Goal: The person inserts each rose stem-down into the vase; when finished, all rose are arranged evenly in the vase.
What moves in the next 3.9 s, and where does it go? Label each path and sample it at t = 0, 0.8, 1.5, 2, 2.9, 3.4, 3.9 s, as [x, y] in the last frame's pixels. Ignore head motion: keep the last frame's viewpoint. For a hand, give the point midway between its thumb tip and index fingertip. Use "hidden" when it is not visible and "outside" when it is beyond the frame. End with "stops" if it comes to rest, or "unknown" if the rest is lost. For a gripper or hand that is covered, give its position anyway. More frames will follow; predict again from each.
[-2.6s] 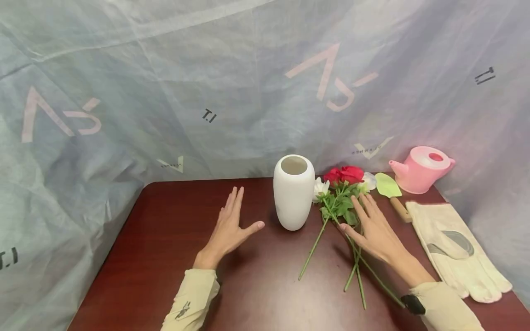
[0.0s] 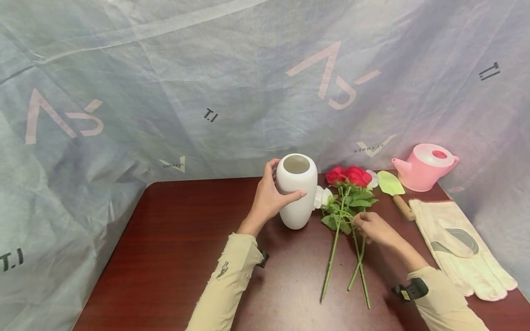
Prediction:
cream white rose: [358, 223] [376, 220] [380, 199] [391, 196] [417, 153] [418, 129] [400, 121]
right hand: [356, 223] [360, 214] [379, 197] [401, 189] [422, 148] [416, 132] [389, 126]

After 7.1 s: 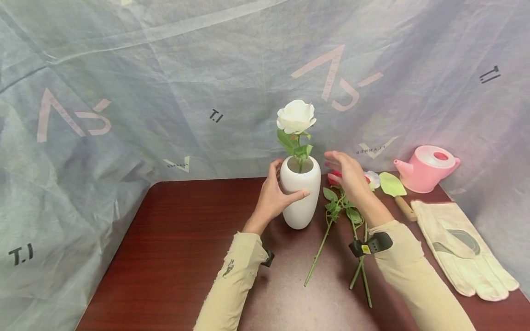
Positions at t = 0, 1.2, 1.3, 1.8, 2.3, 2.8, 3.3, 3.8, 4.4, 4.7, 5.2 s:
red rose: [331, 220] [331, 220] [331, 220] [338, 222] [349, 207] [378, 178] [409, 155] [408, 140] [403, 124] [395, 119] [381, 111]
right hand: [333, 154] [340, 224] [338, 224] [336, 221] [346, 210] [368, 188] [393, 162] [388, 143] [372, 132] [363, 130] [344, 136]

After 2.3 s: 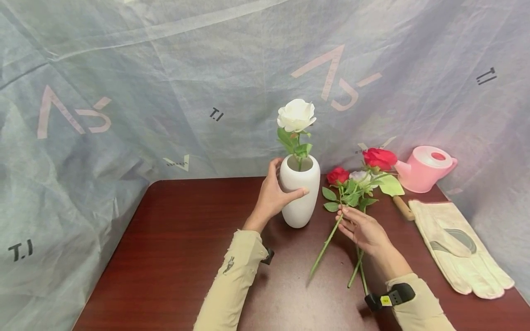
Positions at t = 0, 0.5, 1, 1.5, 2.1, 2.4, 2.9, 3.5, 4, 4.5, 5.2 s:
red rose: [348, 205] [377, 177] [408, 154] [406, 138] [402, 123] [394, 118] [380, 111] [350, 109] [346, 111] [326, 136] [326, 136]
right hand: [345, 209] [367, 187] [392, 161] [387, 142] [371, 131] [362, 129] [344, 135] [323, 146] [310, 154] [332, 174] [370, 221]

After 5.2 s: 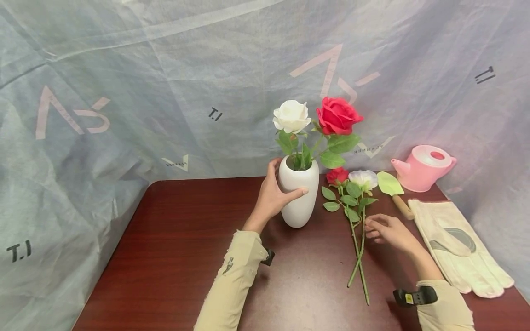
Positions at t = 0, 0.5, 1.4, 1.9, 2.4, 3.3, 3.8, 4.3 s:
pale lavender-white rose: [364, 224] [366, 224] [377, 210] [373, 201] [385, 189] [421, 164] [421, 154] [406, 152]
right hand: [369, 220] [369, 219] [378, 203] [374, 200] [386, 191] [399, 160] [381, 155] [355, 155]

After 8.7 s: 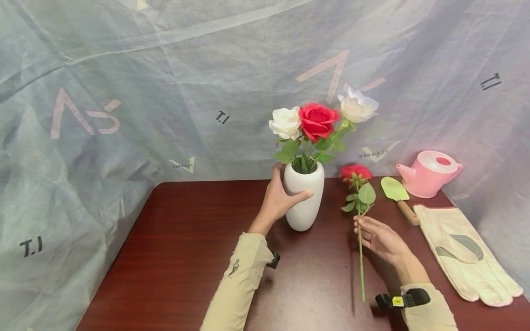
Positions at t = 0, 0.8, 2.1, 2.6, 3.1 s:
red rose: [359, 225] [407, 185] [428, 141] [402, 122] [373, 120]
right hand: [361, 221] [388, 199] [376, 151] [343, 150] [325, 157]

